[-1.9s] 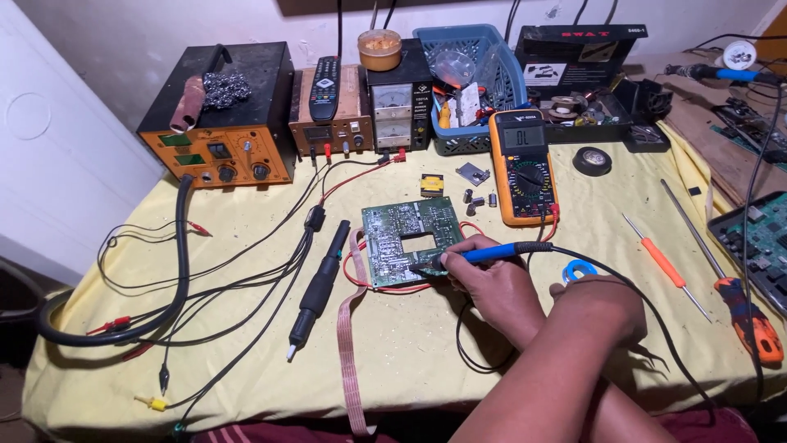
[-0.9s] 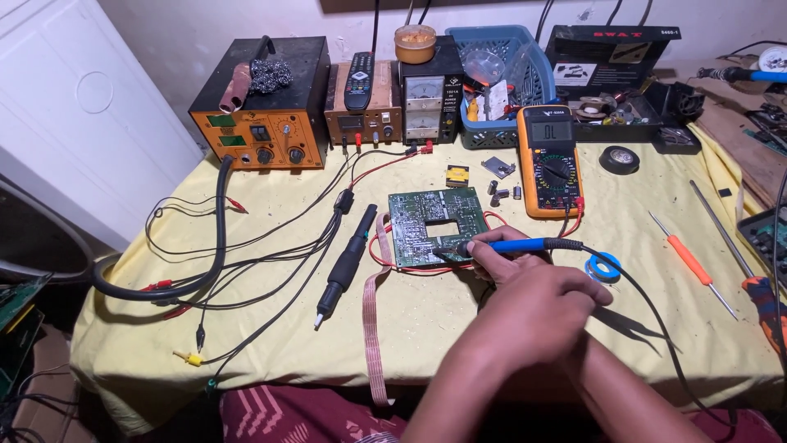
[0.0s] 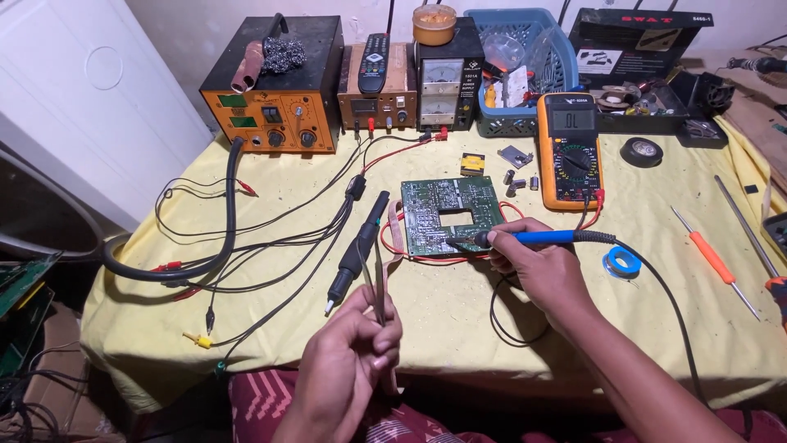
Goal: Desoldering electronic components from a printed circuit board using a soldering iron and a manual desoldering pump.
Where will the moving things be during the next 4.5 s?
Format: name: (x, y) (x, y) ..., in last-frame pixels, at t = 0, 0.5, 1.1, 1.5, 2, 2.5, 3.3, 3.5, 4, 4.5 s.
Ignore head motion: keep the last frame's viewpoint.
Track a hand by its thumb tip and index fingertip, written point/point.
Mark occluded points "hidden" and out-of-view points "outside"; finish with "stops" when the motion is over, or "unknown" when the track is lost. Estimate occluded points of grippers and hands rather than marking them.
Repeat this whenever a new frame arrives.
curved-tip black tweezers: (378, 285) (367, 249) (365, 261) (366, 262) (364, 262) (364, 261) (357, 255) (356, 260) stops
left hand: (386, 332)/(398, 314) (364, 254)/(381, 258) (377, 265)/(380, 265) (378, 267)/(380, 265) (376, 266)/(379, 262) (377, 265)/(380, 263) (378, 263)/(367, 255) (376, 267)/(364, 258) stops

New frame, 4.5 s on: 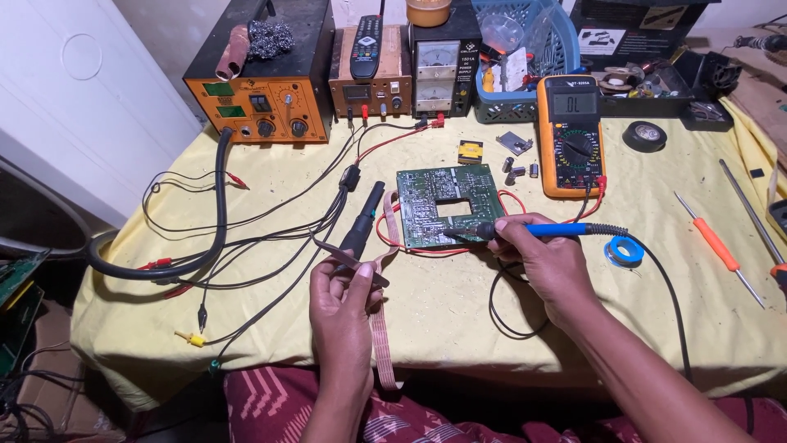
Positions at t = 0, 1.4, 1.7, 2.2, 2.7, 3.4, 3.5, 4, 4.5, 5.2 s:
curved-tip black tweezers: (348, 261) (343, 260) (347, 259) (346, 260) (343, 256) (377, 223) (379, 223) (379, 235) (380, 245) (371, 255)
left hand: (367, 267)/(354, 256) (363, 265)/(350, 257) (366, 265)/(353, 256) (365, 265)/(350, 256) (364, 259)/(350, 251) (381, 231)/(382, 214) (382, 230)/(385, 217) (383, 243)/(385, 231) (387, 257)/(390, 243) (377, 261)/(381, 252)

